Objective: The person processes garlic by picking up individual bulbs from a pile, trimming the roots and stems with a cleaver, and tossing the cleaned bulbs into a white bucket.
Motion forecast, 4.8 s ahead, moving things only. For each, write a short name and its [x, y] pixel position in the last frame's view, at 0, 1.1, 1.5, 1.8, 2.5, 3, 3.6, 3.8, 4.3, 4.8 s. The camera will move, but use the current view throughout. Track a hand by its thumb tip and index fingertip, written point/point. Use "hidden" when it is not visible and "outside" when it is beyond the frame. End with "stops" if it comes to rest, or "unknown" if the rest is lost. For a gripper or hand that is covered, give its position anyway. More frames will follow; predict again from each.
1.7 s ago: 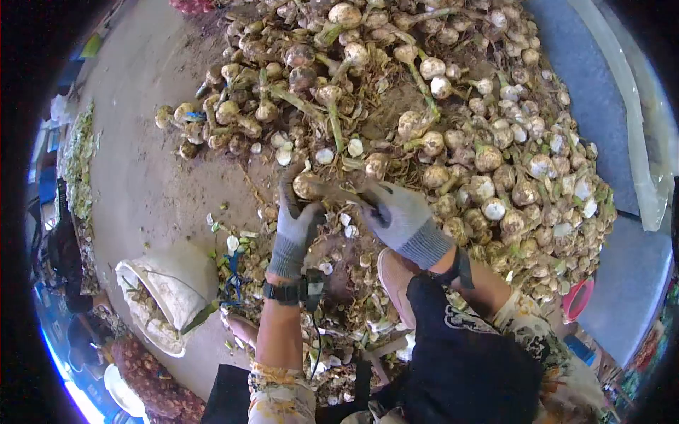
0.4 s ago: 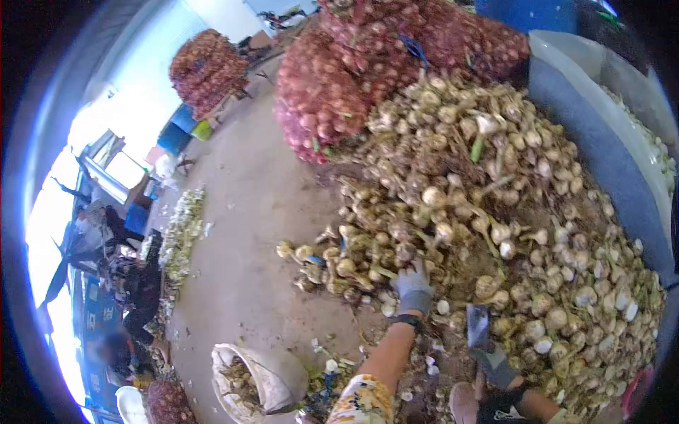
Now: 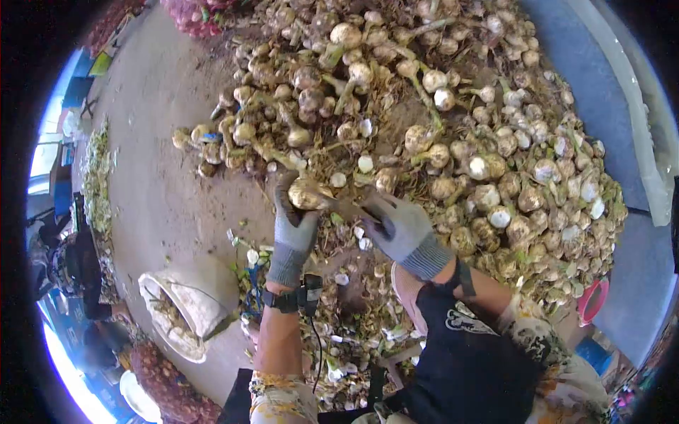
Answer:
steel cleaver: [342, 208] [367, 187] [409, 202] [343, 214] [365, 181] [403, 196] [314, 227] [323, 229] [366, 212] [401, 200]
garlic bulb: [304, 193] [307, 224] hidden hidden hidden hidden hidden hidden hidden hidden
garlic bulb: hidden hidden hidden [312, 213] [314, 229] hidden hidden hidden hidden hidden
garlic bulb: [298, 138] [298, 138] [298, 138] [298, 138] [298, 138] [288, 112] [313, 207] [310, 229] [459, 190] hidden
left hand: [313, 205]/[292, 176] [338, 231]/[312, 205] [319, 207]/[315, 179] [329, 227]/[314, 197] [332, 243]/[304, 211] [305, 147]/[303, 120] [331, 227]/[311, 192] [336, 244]/[319, 212] [452, 208]/[427, 144] [338, 151]/[333, 137]
right hand: [367, 229]/[372, 209] [371, 240]/[374, 220] [408, 239]/[409, 222] [368, 235]/[368, 209] [379, 214]/[388, 195] [404, 223]/[406, 221] [353, 234]/[345, 204] [359, 238]/[355, 212] [365, 238]/[372, 224] [403, 230]/[405, 229]

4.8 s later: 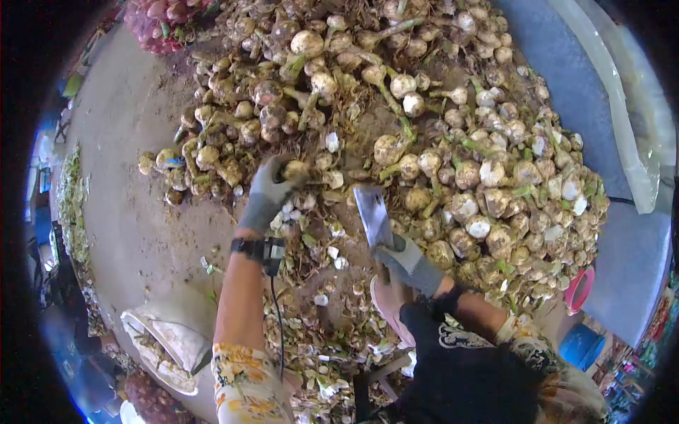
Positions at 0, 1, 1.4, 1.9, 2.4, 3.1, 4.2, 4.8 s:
steel cleaver: [373, 217] [159, 221] [179, 206] [294, 203] [323, 217] [259, 297] [366, 215] [284, 249]
garlic bulb: hidden hidden hidden hidden hidden [236, 271] hidden [256, 254]
garlic bulb: hidden hidden hidden [215, 253] [222, 266] [234, 286] stops
left hand: [304, 173]/[297, 157] [238, 274]/[235, 263] [207, 164]/[177, 155] [266, 237]/[244, 214] [251, 217]/[241, 217] [269, 305]/[243, 274] [282, 244]/[237, 232] [263, 265]/[238, 250]
right hand: [379, 249]/[381, 247] [185, 271]/[181, 258] [187, 260]/[191, 249] [296, 248]/[295, 241] [324, 254]/[321, 245] [308, 292]/[286, 273] [373, 243]/[373, 245] [306, 271]/[307, 256]

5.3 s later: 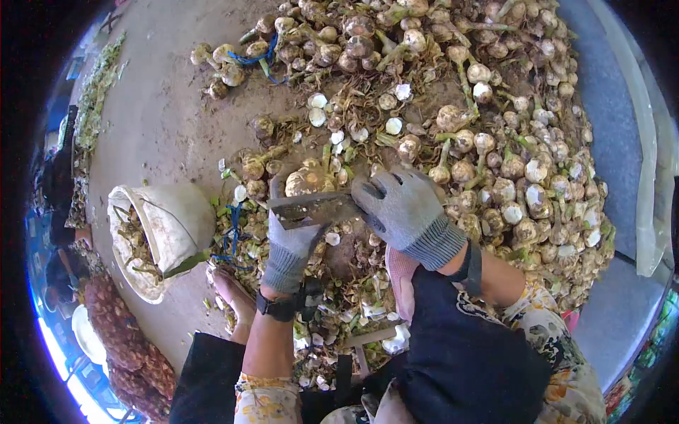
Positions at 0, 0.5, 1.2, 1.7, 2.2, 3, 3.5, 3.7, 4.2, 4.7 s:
steel cleaver: [313, 210] [364, 188] [413, 168] [310, 214] [326, 182] [356, 128] [301, 218] [312, 212] [358, 180] [393, 157]
garlic bulb: [306, 184] [324, 224] hidden hidden hidden hidden hidden hidden hidden hidden
garlic bulb: hidden [311, 170] [309, 171] [317, 190] [342, 180] hidden hidden hidden hidden hidden
garlic bulb: [253, 167] [253, 167] [253, 167] [253, 167] [253, 167] [299, 163] [306, 189] [312, 197] [389, 170] [467, 170]
left hand: [334, 212]/[293, 169] [339, 235]/[319, 195] [318, 185]/[299, 156] [333, 220]/[303, 177] [371, 185]/[348, 159] [306, 182]/[283, 146] [324, 212]/[281, 171] [333, 226]/[307, 184] [415, 194]/[384, 142] [286, 130]/[261, 114]
right hand: [371, 212]/[358, 187] [379, 199]/[377, 178] [406, 202]/[405, 197] [358, 216]/[350, 193] [380, 211]/[376, 199] [334, 173]/[333, 162] [356, 217]/[347, 191] [358, 213]/[351, 193] [372, 228]/[370, 213] [385, 191]/[384, 189]

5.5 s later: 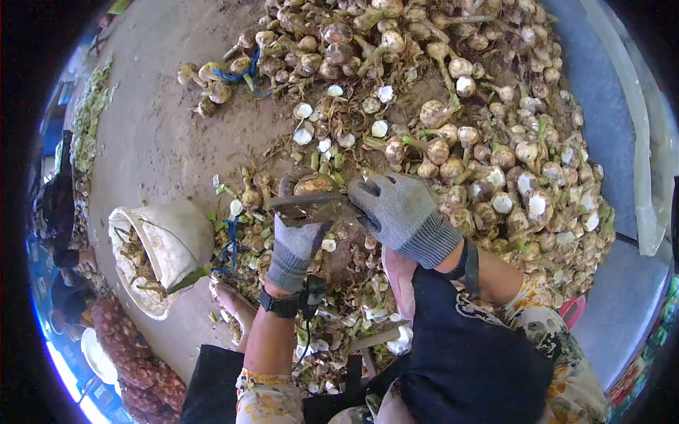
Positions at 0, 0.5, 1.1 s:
steel cleaver: [312, 209] [375, 150] [392, 169]
garlic bulb: [314, 188] [306, 189] [487, 158]
left hand: [328, 213]/[300, 177] [323, 202]/[295, 173] [265, 185]/[240, 173]
right hand: [364, 217]/[351, 190] [378, 186]/[381, 175] [388, 203]/[388, 201]

